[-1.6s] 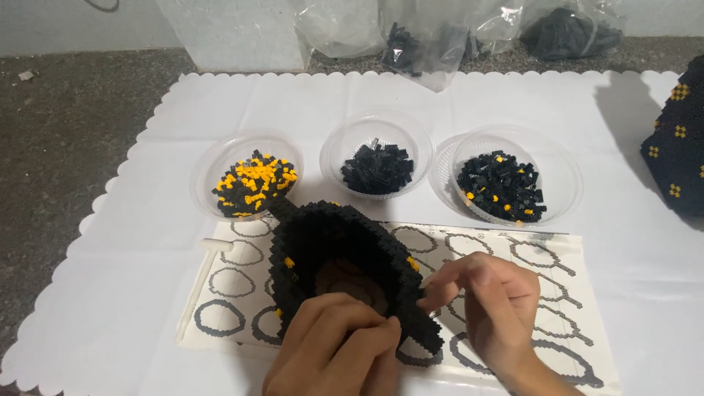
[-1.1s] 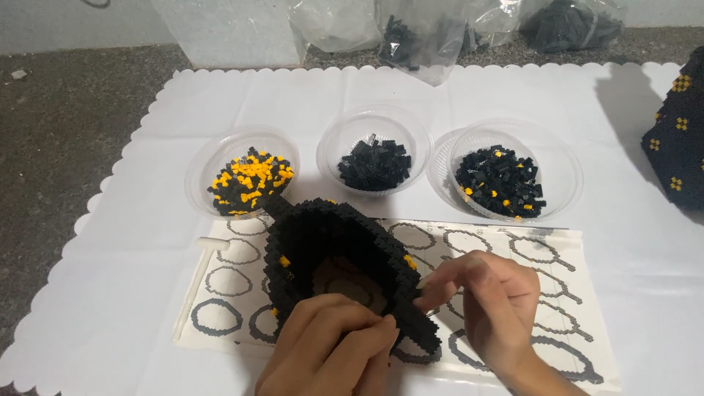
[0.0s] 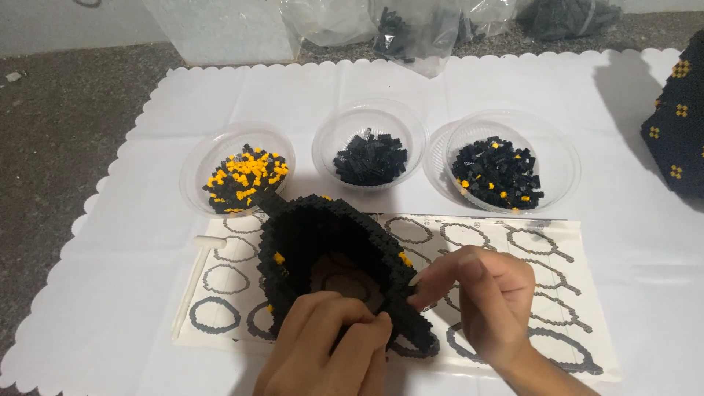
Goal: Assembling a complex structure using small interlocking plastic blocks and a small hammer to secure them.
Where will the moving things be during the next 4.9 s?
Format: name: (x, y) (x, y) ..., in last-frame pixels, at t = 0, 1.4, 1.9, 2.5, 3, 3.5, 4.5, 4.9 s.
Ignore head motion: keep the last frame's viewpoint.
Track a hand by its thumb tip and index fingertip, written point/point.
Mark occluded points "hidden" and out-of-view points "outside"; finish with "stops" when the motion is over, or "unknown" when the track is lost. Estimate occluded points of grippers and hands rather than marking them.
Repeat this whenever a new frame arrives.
black hollow block structure with two side tabs: (334, 264) (334, 265) (334, 266) (328, 243) (324, 266) (324, 266) (343, 275) (329, 279)
small white hammer: (198, 270) (198, 270) (198, 270) (198, 270) (198, 270) (198, 270) (390, 223) (387, 232)
left hand: (373, 310)/(385, 325) (360, 304)/(367, 356) (368, 308)/(369, 345) (386, 294)/(385, 258) (165, 310)/(195, 264) (190, 300)/(182, 282) (319, 256)/(346, 231) (320, 258)/(338, 231)
right hand: (468, 258)/(425, 287) (468, 262)/(422, 285) (469, 263)/(421, 288) (482, 229)/(439, 225) (428, 249)/(430, 186) (387, 283)/(406, 219) (396, 286)/(409, 184) (548, 157)/(527, 144)

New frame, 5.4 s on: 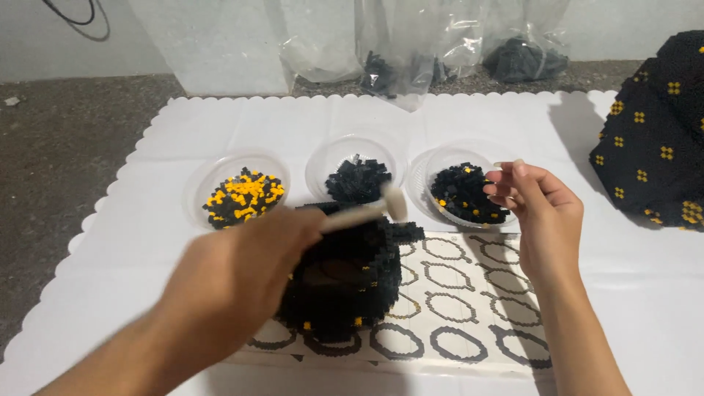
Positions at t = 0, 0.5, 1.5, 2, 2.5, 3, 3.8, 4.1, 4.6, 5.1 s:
black hollow block structure with two side tabs: (341, 273) (341, 273) (340, 274) (339, 280) (354, 274) (361, 279) (340, 257) (363, 275) (352, 281) (337, 278)
small white hammer: (363, 212) (303, 312) (368, 240) (342, 197) (374, 127) (372, 163) (391, 267) (379, 224) (388, 252) (280, 277)
left hand: (302, 245)/(318, 224) (270, 327)/(265, 299) (332, 268)/(338, 248) (335, 226)/(310, 236) (365, 160)/(337, 188) (367, 201)/(347, 222) (374, 294)/(353, 292) (359, 250)/(351, 252) (365, 272)/(364, 258) (262, 309)/(264, 293)
right hand: (515, 167)/(502, 173) (501, 170)/(488, 180) (397, 267)/(396, 215) (375, 265)/(380, 208) (422, 238)/(425, 205) (408, 240)/(406, 201) (412, 258)/(405, 216) (411, 266)/(404, 221) (406, 275)/(397, 226) (411, 268)/(388, 245)

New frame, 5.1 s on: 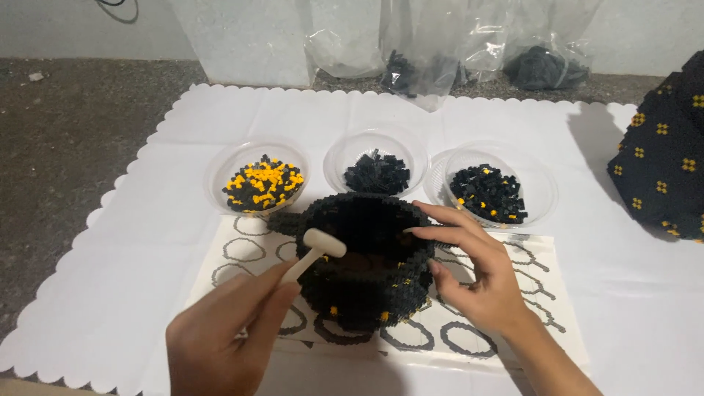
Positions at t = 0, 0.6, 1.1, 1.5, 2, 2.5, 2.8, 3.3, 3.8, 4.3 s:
black hollow block structure with two side tabs: (365, 262) (361, 265) (364, 265) (363, 264) (361, 277) (361, 277) (361, 277) (361, 277) (361, 277) (375, 253)
small white hammer: (310, 256) (324, 283) (350, 282) (303, 261) (217, 259) (238, 257) (239, 256) (240, 255) (240, 259) hidden
left hand: (291, 286)/(294, 271) (291, 326)/(296, 282) (310, 321)/(319, 280) (267, 306)/(279, 268) (212, 290)/(222, 271) (229, 289)/(239, 275) (229, 287)/(241, 277) (230, 288)/(242, 278) (234, 290)/(230, 265) (315, 254)/(314, 196)
right hand: (434, 260)/(414, 235) (437, 258)/(414, 236) (439, 258)/(414, 236) (438, 257)/(413, 233) (329, 277)/(327, 256) (343, 263)/(339, 252) (333, 278)/(336, 257) (348, 268)/(346, 253) (474, 167)/(456, 153) (381, 285)/(424, 205)

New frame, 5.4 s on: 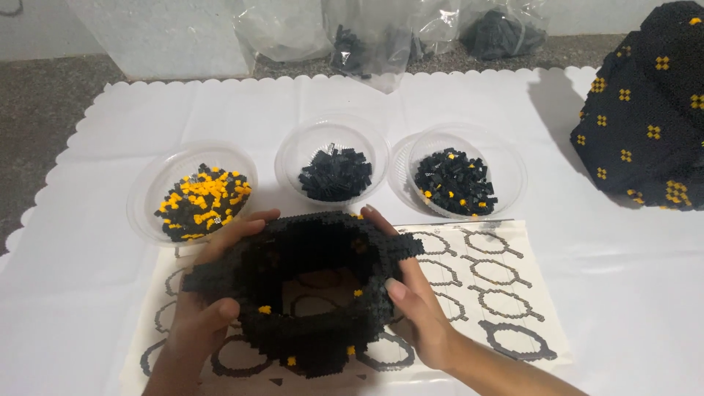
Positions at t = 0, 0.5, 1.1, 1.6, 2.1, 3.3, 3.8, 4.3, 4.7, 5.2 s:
black hollow block structure with two side tabs: (311, 291) (307, 302) (302, 301) (303, 298) (302, 299) (279, 325) (282, 328) (276, 326) (317, 308) (298, 319)
left hand: (232, 303)/(263, 227) (108, 238)/(177, 203) (194, 229)/(227, 213) (226, 200)/(222, 203) (222, 199)/(228, 193) (211, 188)/(225, 183) (211, 183)/(222, 171) (249, 224)/(256, 211) (216, 210)/(232, 198) (226, 198)/(235, 192)
right hand: (392, 278)/(370, 214) (349, 336)/(374, 215) (347, 330)/(373, 224) (344, 329)/(367, 218) (331, 341)/(382, 223) (340, 373)/(359, 240) (345, 372)/(358, 240) (333, 377)/(353, 234) (403, 342)/(390, 259) (344, 369)/(357, 224)

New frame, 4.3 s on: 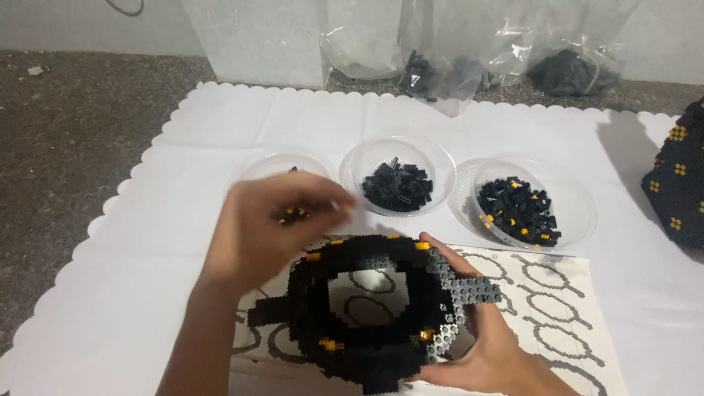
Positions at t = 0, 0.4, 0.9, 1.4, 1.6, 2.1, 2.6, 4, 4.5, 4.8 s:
black hollow block structure with two side tabs: (374, 308) (377, 308) (375, 309) (374, 302) (382, 302) (378, 287) (371, 282) stops
left hand: (347, 217)/(356, 206) (288, 204)/(303, 195) (302, 194)/(309, 190) (320, 200)/(332, 198) (357, 247)/(382, 242) (431, 333)/(443, 325) (442, 317)/(443, 316) (447, 326)/(454, 325) stops
right hand: (404, 370)/(433, 241) (452, 358)/(445, 275) (402, 369)/(427, 235) (407, 364)/(435, 233) (405, 357)/(435, 235) (407, 363)/(438, 242) (403, 372)/(437, 242) (412, 374)/(434, 242) (405, 367)/(440, 247) (406, 370)/(443, 251)

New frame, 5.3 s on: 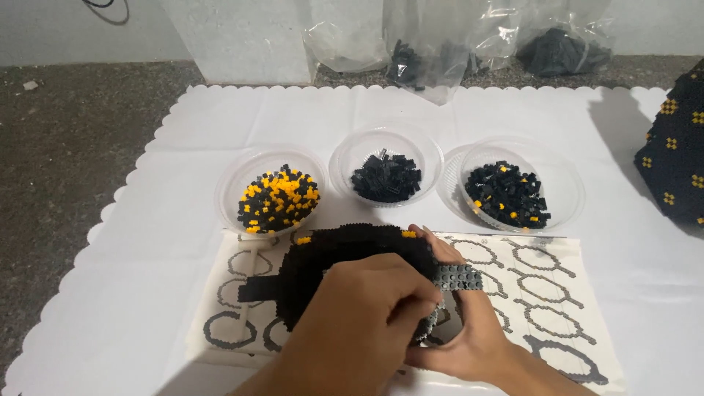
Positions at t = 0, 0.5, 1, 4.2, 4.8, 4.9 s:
black hollow block structure with two side tabs: (352, 264) (353, 262) (351, 261) (338, 257) (335, 254) (334, 253)
left hand: (422, 299)/(438, 299) (417, 309)/(426, 291) (416, 312)/(427, 302) (403, 294)/(425, 296) (392, 312)/(425, 296) (396, 305)/(424, 291)
right hand: (388, 345)/(422, 234) (389, 365)/(424, 237) (389, 369)/(425, 240) outside outside/(432, 379) outside/(433, 368)

